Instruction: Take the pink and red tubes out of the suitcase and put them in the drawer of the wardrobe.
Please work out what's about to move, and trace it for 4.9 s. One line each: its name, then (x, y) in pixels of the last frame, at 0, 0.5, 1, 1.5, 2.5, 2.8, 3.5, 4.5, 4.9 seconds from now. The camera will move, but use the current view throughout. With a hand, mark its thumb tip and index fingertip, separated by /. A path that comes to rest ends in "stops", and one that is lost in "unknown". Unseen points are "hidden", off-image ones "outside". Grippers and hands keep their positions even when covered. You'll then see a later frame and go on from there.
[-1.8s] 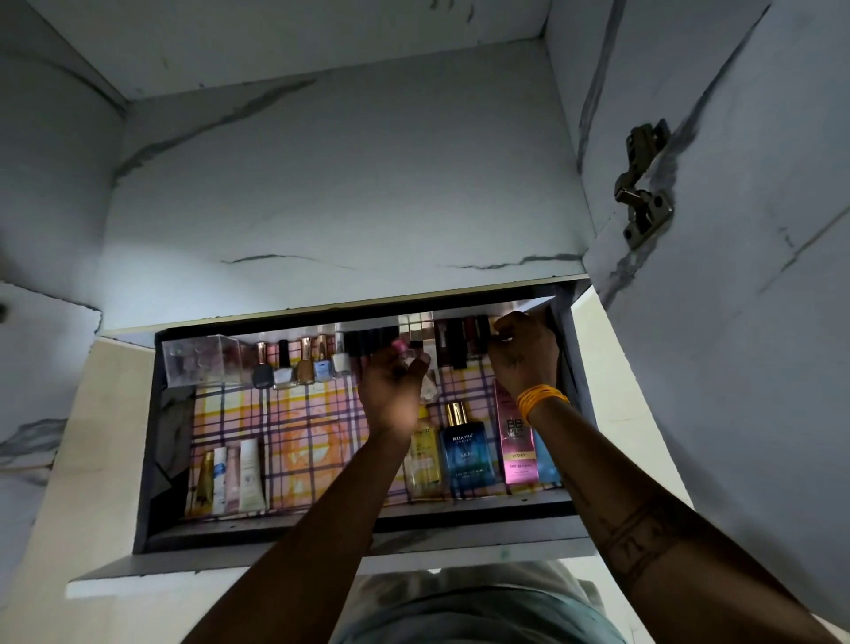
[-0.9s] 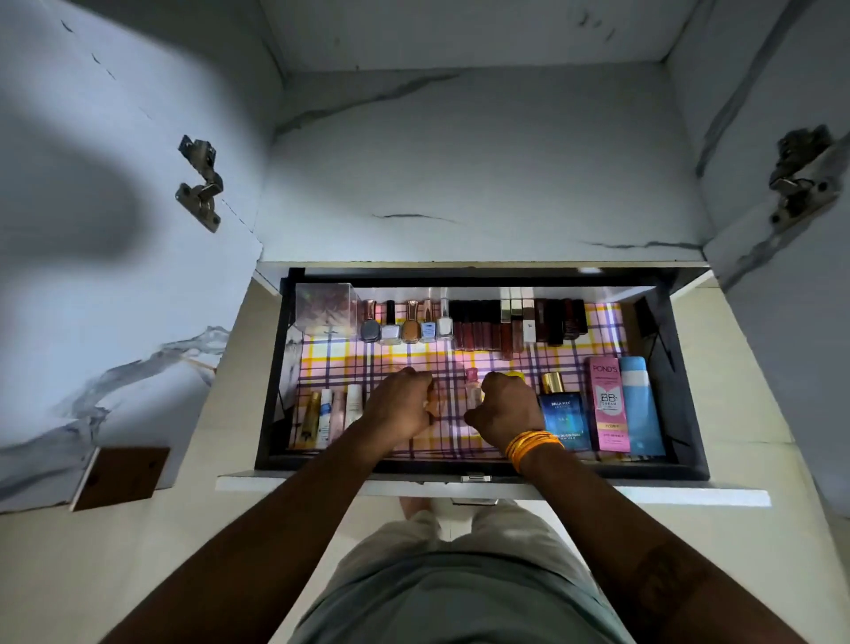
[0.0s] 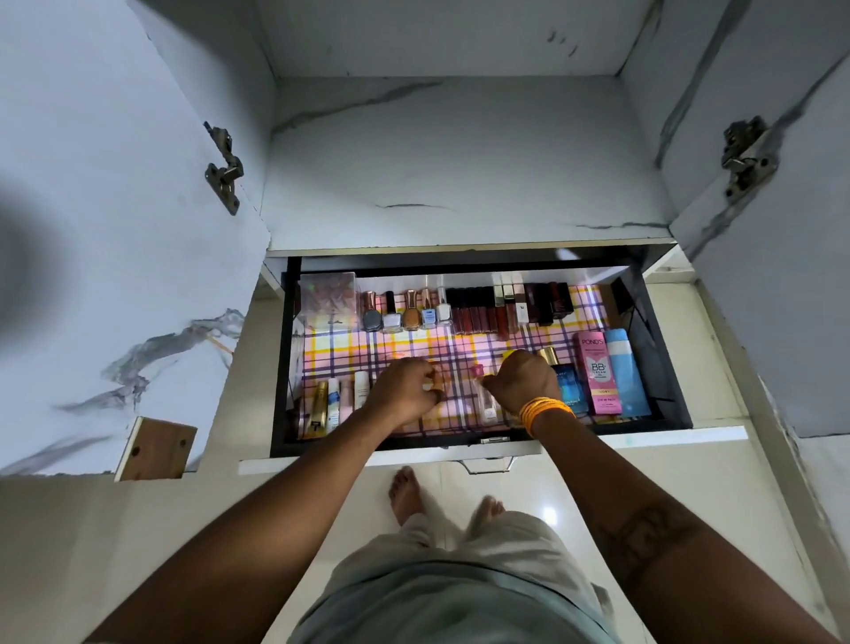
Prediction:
marble-patterned wardrobe door: (113, 252) (113, 252) (113, 252) outside outside outside outside (294, 28) (294, 28)
marble-patterned wardrobe door: (777, 259) (777, 259) (777, 259) (777, 259) outside outside outside (660, 40) (660, 40)
left hand: (442, 391)/(436, 377) (437, 341)/(436, 332) outside unknown
right hand: (484, 375)/(506, 385) (497, 356)/(497, 367) (625, 344)/(602, 371) (701, 422)/(644, 473) unknown

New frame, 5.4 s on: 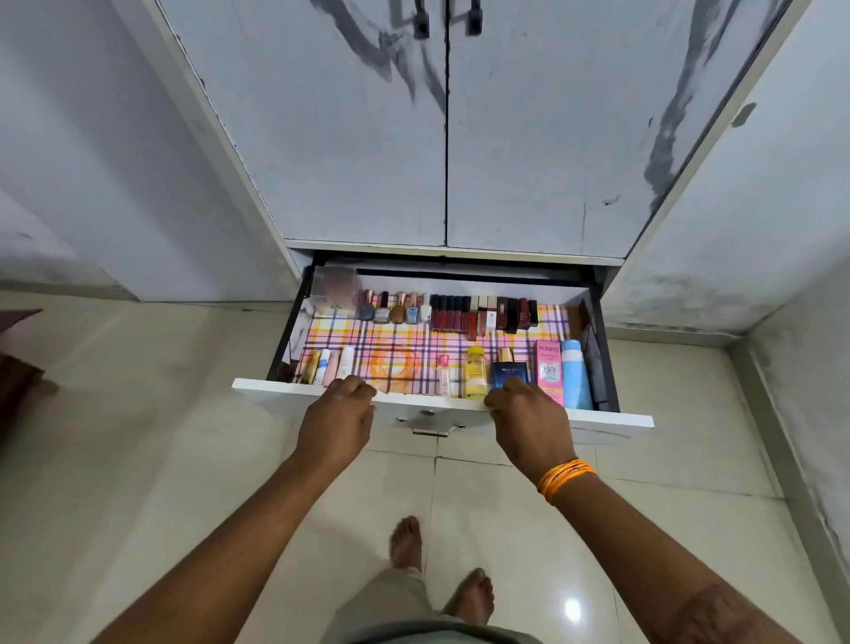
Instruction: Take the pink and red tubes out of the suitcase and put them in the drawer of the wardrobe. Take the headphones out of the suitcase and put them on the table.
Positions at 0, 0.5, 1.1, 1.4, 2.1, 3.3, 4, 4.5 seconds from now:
white drawer with plaid liner: (441, 352) (447, 317) (453, 297) (452, 307) (450, 303) hidden hidden hidden
left hand: (364, 418)/(368, 399) (376, 362)/(379, 345) (405, 287)/(398, 279) (403, 279)/(357, 273) (403, 256)/(361, 253) outside unknown
right hand: (496, 419)/(492, 409) (502, 364)/(494, 355) (500, 277)/(513, 279) (494, 288)/(524, 293) (493, 268)/(521, 278) outside unknown

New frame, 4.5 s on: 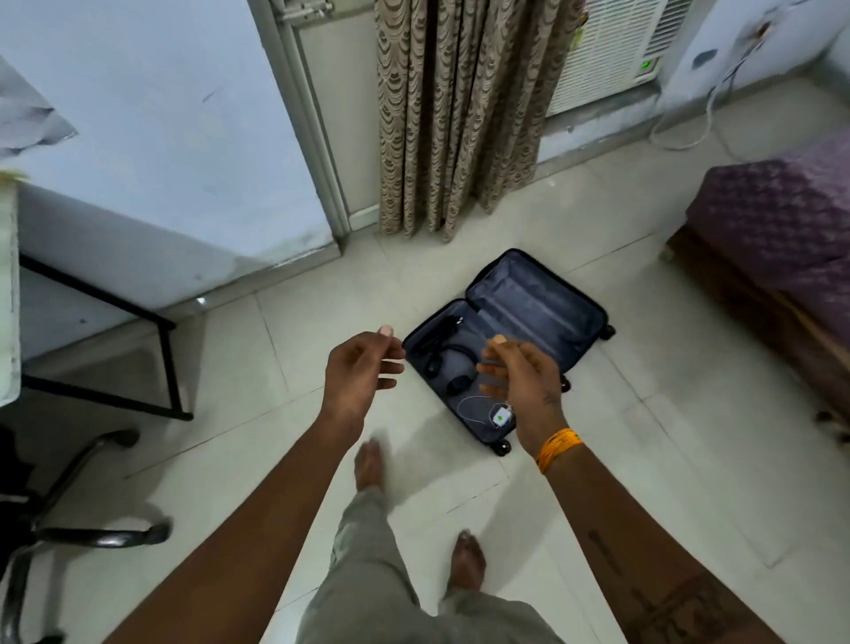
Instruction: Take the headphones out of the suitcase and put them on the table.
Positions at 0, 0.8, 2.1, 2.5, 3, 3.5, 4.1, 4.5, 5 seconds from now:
black headphones: (452, 368) (452, 368) (469, 312) (446, 215) (268, 147) outside outside outside outside
left hand: (387, 328)/(400, 349) (422, 328)/(423, 330) (443, 310)/(443, 305) (403, 208)/(404, 207) (211, 155)/(198, 156) outside outside outside outside
right hand: (498, 341)/(488, 352) (460, 344)/(460, 352) (476, 311)/(486, 312) (461, 221)/(472, 216) (298, 129)/(305, 124) outside outside outside outside

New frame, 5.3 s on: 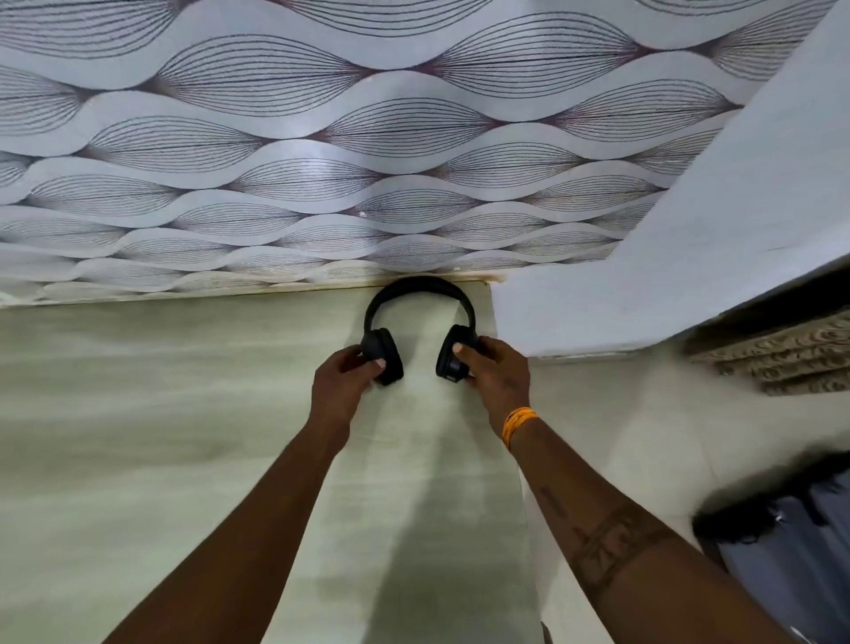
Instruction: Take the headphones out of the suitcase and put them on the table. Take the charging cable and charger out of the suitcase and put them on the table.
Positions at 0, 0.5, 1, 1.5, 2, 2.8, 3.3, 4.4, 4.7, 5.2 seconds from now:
black power adapter with bundled cable: (736, 516) (736, 516) (736, 516) (736, 516) (736, 516) (736, 516) (739, 512) (769, 575) (767, 568) (765, 568)
left hand: (380, 365)/(367, 350) (400, 341)/(387, 324) (708, 435)/(715, 436) outside outside (800, 564)/(791, 539) (756, 550)/(742, 506) (779, 601)/(781, 583) (776, 592)/(781, 575) (772, 589)/(778, 574)
right hand: (454, 345)/(461, 344) (507, 330)/(506, 331) (836, 489)/(795, 476) outside outside outside (789, 597)/(790, 599) outside outside (791, 640)/outside

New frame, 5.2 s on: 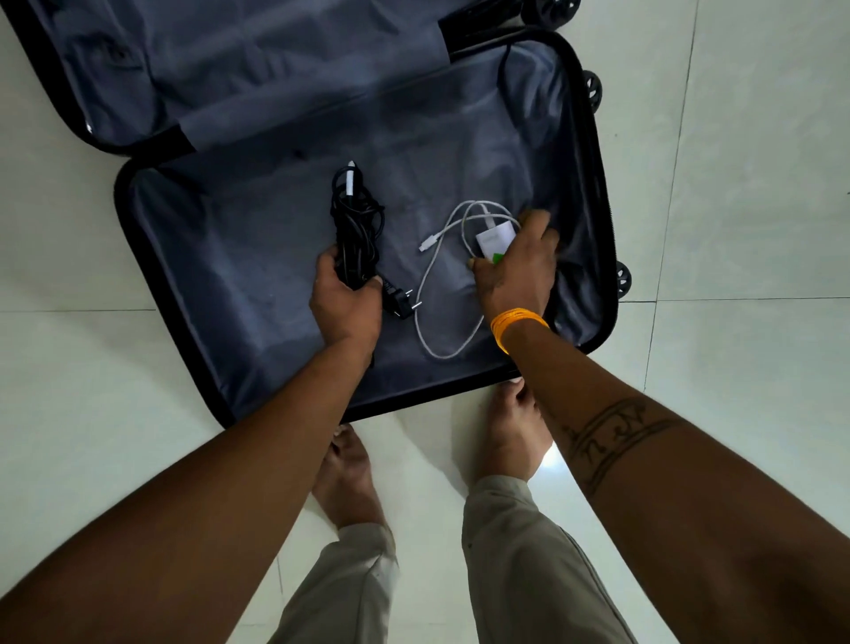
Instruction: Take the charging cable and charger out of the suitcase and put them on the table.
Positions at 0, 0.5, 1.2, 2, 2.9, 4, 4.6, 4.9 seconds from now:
black power adapter with bundled cable: (356, 246) (328, 274) hidden hidden hidden outside outside outside
white charger with white cable: (495, 242) (508, 256) hidden hidden hidden hidden hidden hidden
left hand: (376, 280)/(350, 248) (361, 299)/(339, 270) unknown
right hand: (475, 265)/(521, 230) (471, 277)/(487, 265) unknown

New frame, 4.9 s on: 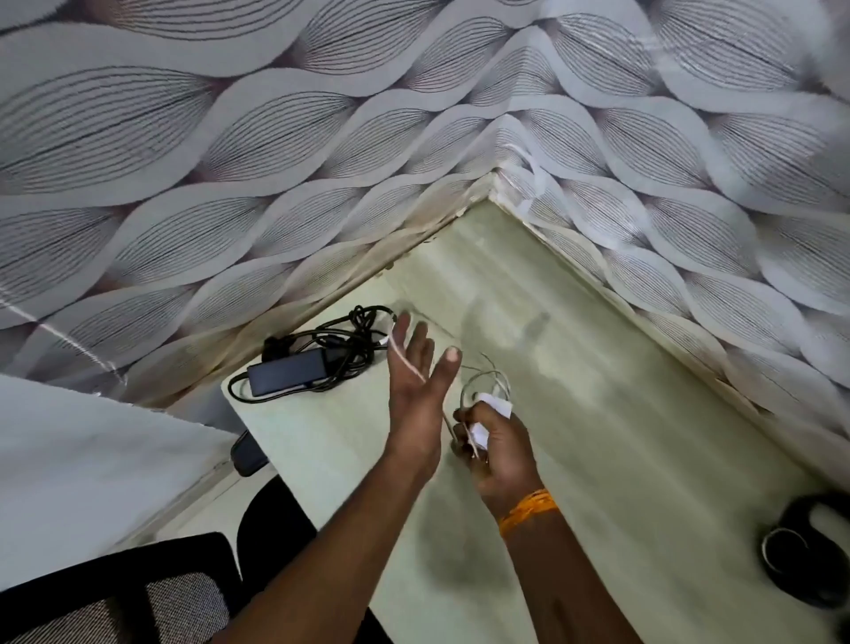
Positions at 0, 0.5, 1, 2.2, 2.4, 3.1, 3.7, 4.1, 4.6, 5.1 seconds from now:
white charger with white cable: (490, 413) (526, 415) (564, 385) (517, 383) (505, 360) (492, 290) (470, 233) (458, 241) (461, 245) (501, 273)
left hand: (463, 352)/(411, 316) (471, 341)/(461, 322) (503, 475)/(510, 378) (475, 375)/(475, 357) (472, 346)/(468, 326) (485, 287)/(475, 289) (473, 249)/(462, 229) (448, 255)/(447, 241) (460, 297)/(461, 242) (532, 344)/(525, 317)
right hand: (465, 411)/(487, 414) (495, 424)/(514, 436) (534, 402)/(564, 415) (492, 397)/(493, 403) (479, 370)/(474, 355) (493, 302)/(475, 298) (497, 309)/(508, 295) (495, 312)/(503, 300) (511, 311)/(502, 307) (630, 374)/(598, 379)

